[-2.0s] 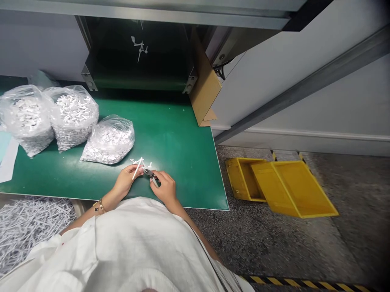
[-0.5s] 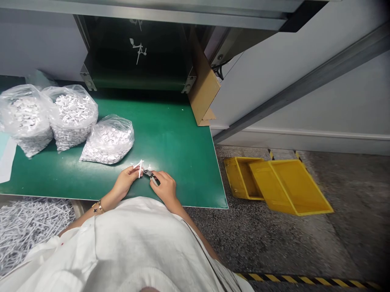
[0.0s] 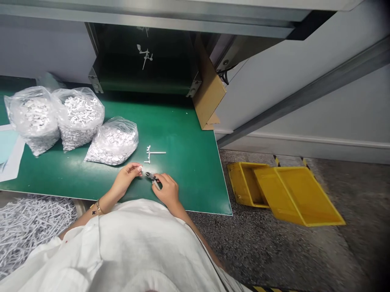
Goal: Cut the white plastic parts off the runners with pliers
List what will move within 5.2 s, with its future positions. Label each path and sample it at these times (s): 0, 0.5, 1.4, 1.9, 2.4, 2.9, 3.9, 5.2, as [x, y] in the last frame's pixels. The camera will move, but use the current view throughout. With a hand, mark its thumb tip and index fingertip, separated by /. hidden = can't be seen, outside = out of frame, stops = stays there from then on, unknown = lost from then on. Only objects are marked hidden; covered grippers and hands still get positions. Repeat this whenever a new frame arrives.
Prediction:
black cutting pliers: [154, 179] [153, 180] [156, 181] [157, 182] [152, 179] [163, 174] [157, 178] [159, 177]
white plastic runner: [152, 153] [152, 153] [149, 153] [150, 152] [150, 162] [154, 167] [158, 178] [162, 178]
small white plastic part: [140, 170] [113, 137] hidden hidden hidden hidden hidden hidden
small white plastic part: hidden hidden hidden hidden hidden [143, 162] [147, 170] [152, 169]
left hand: [141, 168]/[141, 167] [116, 141]/[115, 135] [145, 162]/[146, 161] [150, 162]/[146, 158] [142, 161]/[144, 160] [143, 162]/[144, 161] [148, 169]/[149, 170] [151, 173]/[152, 174]
right hand: [156, 182]/[153, 176] [155, 183]/[152, 177] [157, 183]/[154, 178] [157, 183]/[154, 178] [155, 182]/[152, 176] [163, 177]/[163, 170] [157, 180]/[154, 172] [157, 180]/[156, 172]

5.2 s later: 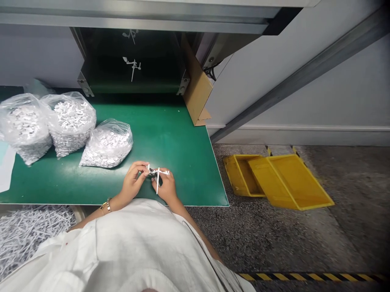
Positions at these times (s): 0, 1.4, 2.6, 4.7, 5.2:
white plastic runner: [158, 176] [153, 181] [152, 183] hidden hidden
small white plastic part: [147, 168] [145, 170] [135, 160] hidden hidden
left hand: [146, 173]/[148, 173] [146, 170]/[146, 171] [135, 162]/[134, 162] unknown

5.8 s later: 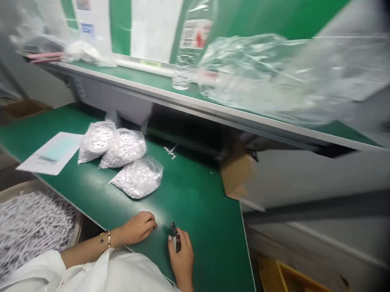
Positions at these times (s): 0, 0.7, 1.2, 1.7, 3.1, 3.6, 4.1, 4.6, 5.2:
black cutting pliers: [175, 238] [189, 246] [187, 236] [188, 237] [166, 226] [167, 227] [166, 227] [171, 226] [172, 223]
white plastic runner: [171, 152] [173, 150] [181, 156] [181, 206] [167, 224] [168, 225] [163, 221] [165, 206] [162, 215]
small white plastic part: hidden hidden hidden hidden hidden hidden hidden [158, 194] [157, 203]
left hand: [150, 226]/[156, 227] [183, 161]/[180, 157] [184, 169]/[180, 165] [174, 210]/[173, 208] [159, 213]/[160, 213] [159, 215]/[161, 214] [157, 209]/[157, 208] [155, 199]/[155, 196] [154, 205]/[156, 203]
right hand: [173, 236]/[174, 230] [189, 250]/[191, 240] [181, 241]/[190, 237] [184, 244]/[192, 238] [166, 229]/[166, 218] [166, 229]/[165, 219] [166, 229]/[165, 219] [170, 227]/[171, 220] [170, 226]/[171, 219]

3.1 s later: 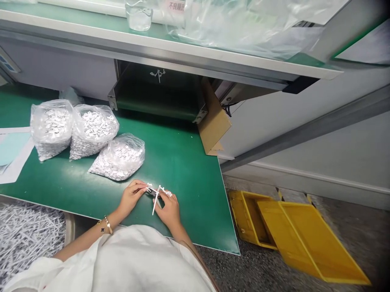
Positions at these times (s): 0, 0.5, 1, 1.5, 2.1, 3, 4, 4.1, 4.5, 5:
white plastic runner: [157, 195] [158, 196] [152, 195] [150, 180] [150, 189] [155, 198] [154, 202] [154, 201] [147, 202] [147, 202]
small white plastic part: hidden hidden hidden [142, 171] [143, 180] [150, 187] [151, 189] [151, 188] [148, 188] [113, 157]
left hand: [146, 189]/[148, 188] [147, 190]/[149, 189] [143, 186]/[144, 185] [138, 177]/[140, 174] [140, 183]/[142, 180] [147, 190]/[148, 188] [147, 191]/[149, 190] [147, 191]/[149, 190] [147, 189]/[148, 188] [118, 154]/[117, 149]

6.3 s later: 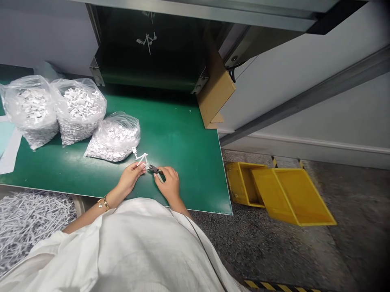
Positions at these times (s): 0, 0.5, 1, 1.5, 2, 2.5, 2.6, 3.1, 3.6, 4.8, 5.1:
white plastic runner: [141, 158] [141, 163] [141, 167] [162, 151] [162, 151] [162, 151] [162, 151] [152, 148] [153, 155] [151, 162] [157, 157]
small white plastic part: hidden hidden hidden [148, 168] [115, 132] hidden hidden hidden hidden hidden hidden
left hand: [145, 165]/[145, 164] [147, 167]/[147, 165] [147, 168]/[147, 168] [148, 169]/[148, 168] [117, 135]/[116, 133] [158, 153]/[159, 146] [160, 152]/[161, 149] [150, 158]/[150, 154] [149, 166]/[149, 162] [146, 172]/[148, 169] [144, 171]/[146, 168]

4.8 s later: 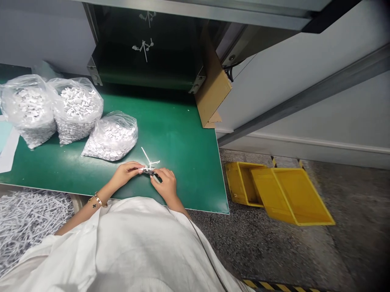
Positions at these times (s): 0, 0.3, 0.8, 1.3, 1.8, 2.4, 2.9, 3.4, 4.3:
black cutting pliers: [153, 174] [153, 173] [152, 173] [151, 173] [153, 172] [154, 172] [154, 175] [152, 177] [166, 182]
small white plastic part: [142, 170] [141, 169] [140, 169] [141, 169] [143, 167] [144, 167] [144, 169] outside hidden
left hand: [143, 171]/[145, 168] [141, 170]/[143, 168] [141, 170]/[143, 167] [142, 171]/[144, 167] [144, 169]/[145, 167] [145, 169]/[147, 166] [145, 169]/[147, 167] [13, 105]/outside [150, 171]/[155, 170]
right hand: [153, 175]/[152, 172] [153, 175]/[152, 172] [151, 175]/[151, 170] [151, 175]/[150, 169] [154, 173]/[152, 170] [154, 174]/[153, 170] [153, 176]/[151, 172] [152, 177]/[149, 174] [162, 180]/[160, 177]

